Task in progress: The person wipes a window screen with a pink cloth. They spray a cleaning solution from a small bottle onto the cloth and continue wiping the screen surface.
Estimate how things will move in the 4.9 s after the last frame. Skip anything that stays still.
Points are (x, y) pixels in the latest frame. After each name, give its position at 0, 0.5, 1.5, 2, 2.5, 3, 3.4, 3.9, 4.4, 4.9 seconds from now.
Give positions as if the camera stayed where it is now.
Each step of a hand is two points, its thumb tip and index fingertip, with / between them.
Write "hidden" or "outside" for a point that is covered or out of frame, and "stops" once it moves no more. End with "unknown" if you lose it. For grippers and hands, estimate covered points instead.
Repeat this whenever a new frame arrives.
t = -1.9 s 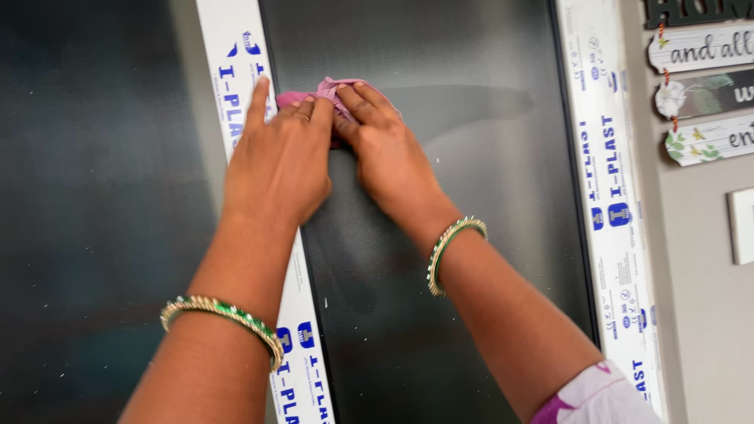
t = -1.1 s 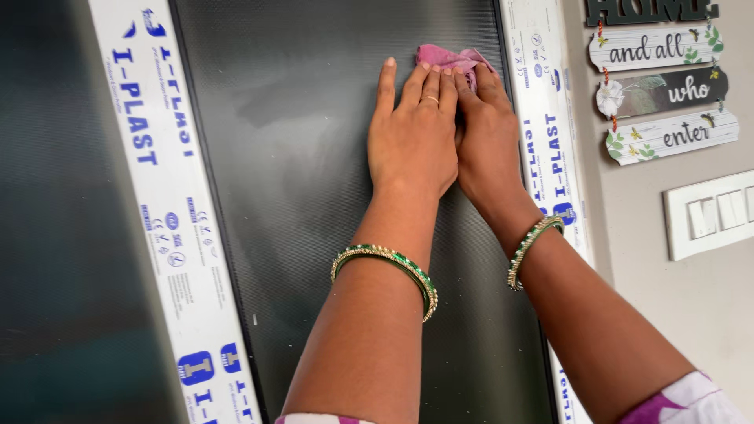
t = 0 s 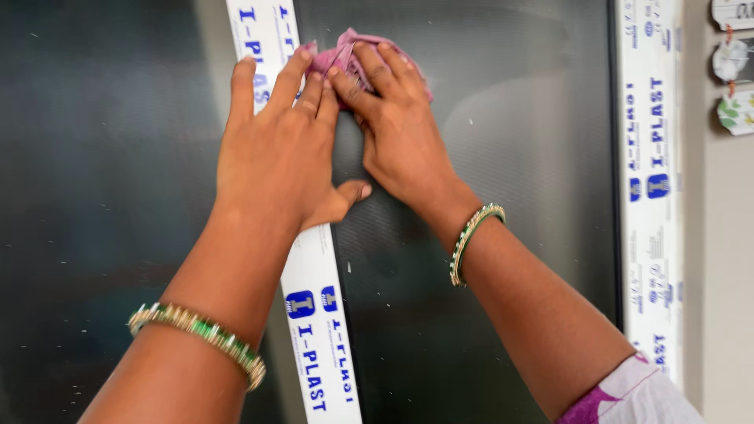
pink cloth: (353, 65) (383, 185) (576, 22) (584, 32) (523, 52) (377, 103) (462, 86) (573, 64) (496, 80) (405, 115)
left hand: (364, 190)/(325, 73) (397, 306)/(357, 211) (566, 153)/(581, 39) (548, 129)/(587, 31) (477, 149)/(513, 51) (372, 188)/(377, 114) (457, 186)/(476, 92) (543, 169)/(586, 67) (451, 180)/(486, 84) (393, 209)/(399, 116)
right hand: (362, 112)/(335, 73) (400, 228)/(363, 192) (567, 75)/(574, 27) (572, 83)/(569, 48) (493, 104)/(507, 63) (375, 162)/(372, 119) (467, 140)/(469, 106) (557, 122)/(568, 90) (467, 139)/(489, 83) (399, 175)/(402, 122)

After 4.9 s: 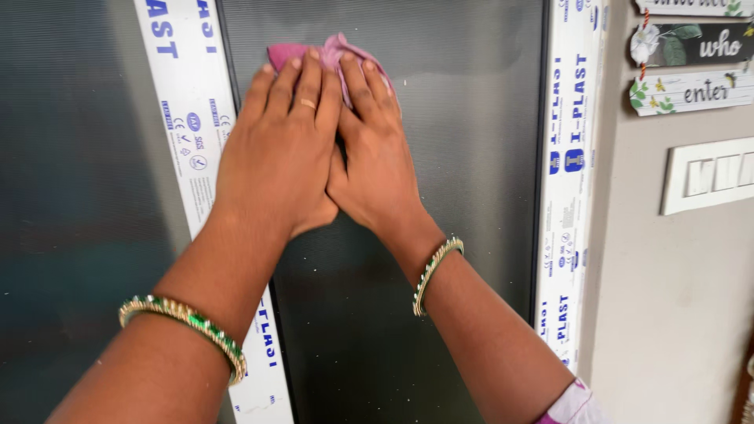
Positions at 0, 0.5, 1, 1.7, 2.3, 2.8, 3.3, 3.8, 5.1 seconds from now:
pink cloth: (332, 65) (448, 62) (504, 77) (301, 111) (384, 116) (487, 83) (515, 59) (522, 119) (312, 89)
left hand: (321, 169)/(326, 65) (433, 166)/(457, 70) (450, 185)/(506, 83) (277, 208)/(285, 120) (382, 205)/(384, 127) (471, 181)/(499, 92) (484, 167)/(525, 71) (483, 212)/(527, 129) (319, 215)/(301, 96)
right hand: (326, 132)/(329, 73) (444, 125)/(456, 78) (463, 131)/(499, 86) (286, 178)/(292, 124) (380, 179)/(387, 128) (478, 144)/(490, 99) (500, 120)/(512, 87) (497, 177)/(519, 137) (320, 148)/(310, 101)

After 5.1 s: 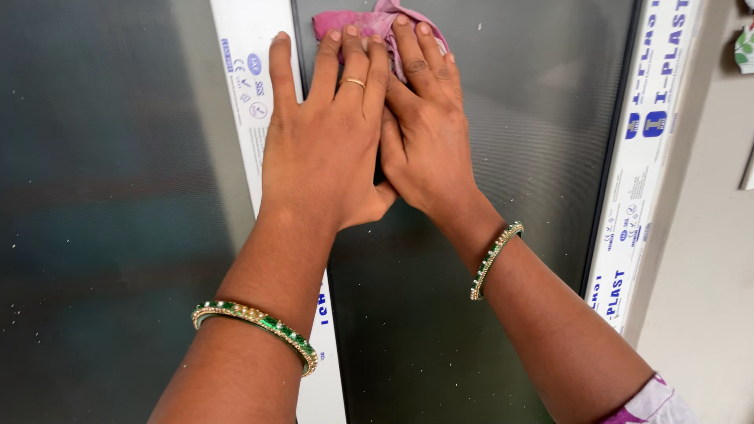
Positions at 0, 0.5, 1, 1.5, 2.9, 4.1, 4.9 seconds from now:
pink cloth: (379, 33) (375, 111) (400, 118) (504, 78) (400, 100) (595, 69) (401, 81)
left hand: (375, 175)/(369, 40) (393, 236)/(371, 124) (412, 227)/(403, 125) (484, 187)/(517, 82) (356, 217)/(386, 117) (541, 185)/(612, 74) (374, 208)/(386, 89)
right hand: (383, 101)/(375, 47) (386, 177)/(376, 131) (413, 179)/(407, 131) (504, 136)/(509, 87) (379, 172)/(390, 119) (566, 134)/(587, 91) (394, 147)/(393, 97)

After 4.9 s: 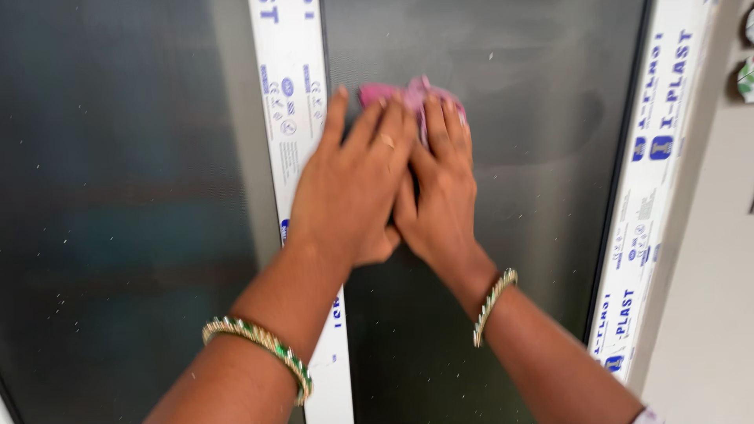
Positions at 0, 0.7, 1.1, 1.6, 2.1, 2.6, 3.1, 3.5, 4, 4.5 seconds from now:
pink cloth: (413, 104) (370, 64) (380, 160) (448, 169) (576, 92) (590, 109) (604, 124) (548, 145) (393, 151) (409, 186)
left hand: (385, 219)/(399, 111) (362, 184)/(363, 75) (382, 270)/(380, 170) (445, 264)/(448, 180) (541, 198)/(578, 102) (558, 142)/(622, 41) (545, 222)/(609, 135) (482, 236)/(543, 155) (369, 253)/(385, 160) (432, 288)/(416, 202)
right hand: (405, 163)/(406, 118) (370, 132)/(372, 79) (385, 228)/(382, 178) (447, 230)/(449, 184) (555, 156)/(573, 103) (582, 102)/(607, 50) (570, 185)/(598, 142) (502, 207)/(538, 155) (371, 223)/(383, 170) (417, 245)/(413, 202)

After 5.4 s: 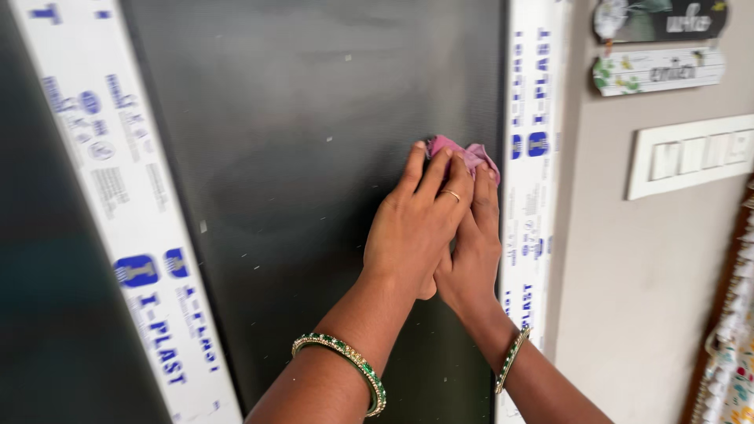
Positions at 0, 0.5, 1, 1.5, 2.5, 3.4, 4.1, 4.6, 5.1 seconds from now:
pink cloth: (464, 158) (276, 129) (213, 141) (259, 321) outside outside outside outside (330, 359)
small spray bottle with yellow label: hidden hidden hidden hidden outside outside outside outside (358, 415)
left hand: (417, 257)/(468, 165) (260, 251)/(256, 141) (240, 260)/(201, 158) (290, 404)/(251, 337) outside outside outside outside (304, 339)/(333, 319)
right hand: (430, 215)/(453, 170) (272, 204)/(264, 150) (241, 211)/(221, 163) (278, 374)/(264, 334) outside outside outside outside (365, 421)/(356, 330)

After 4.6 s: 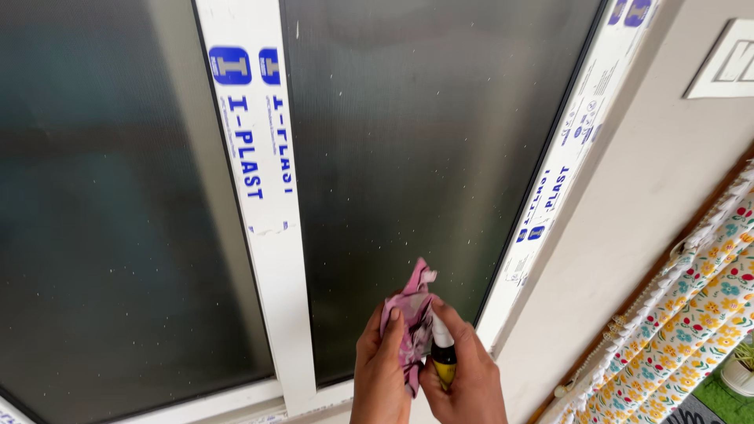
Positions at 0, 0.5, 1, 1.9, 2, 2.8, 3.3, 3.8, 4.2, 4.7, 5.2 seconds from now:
pink cloth: (410, 323) (415, 180) (390, 346) (394, 396) (396, 398) (405, 407) (399, 407) outside outside outside outside
small spray bottle with yellow label: (443, 353) (456, 213) (421, 371) outside outside (427, 422) outside outside (248, 420) (245, 398) (242, 395)
left hand: (396, 309)/(410, 290) (399, 156)/(418, 148) (369, 328)/(386, 321) (366, 376)/(394, 375) (368, 378)/(397, 379) (380, 386)/(397, 385) (374, 387)/(397, 386) (284, 421)/(316, 408) outside outside outside
right hand: (430, 360)/(438, 300) (443, 231)/(451, 152) (413, 382)/(417, 324) outside/(397, 391) outside/(399, 395) outside/(420, 384) outside/(418, 387) outside outside/(255, 406) (245, 413)/(264, 370) (283, 411)/(283, 397)

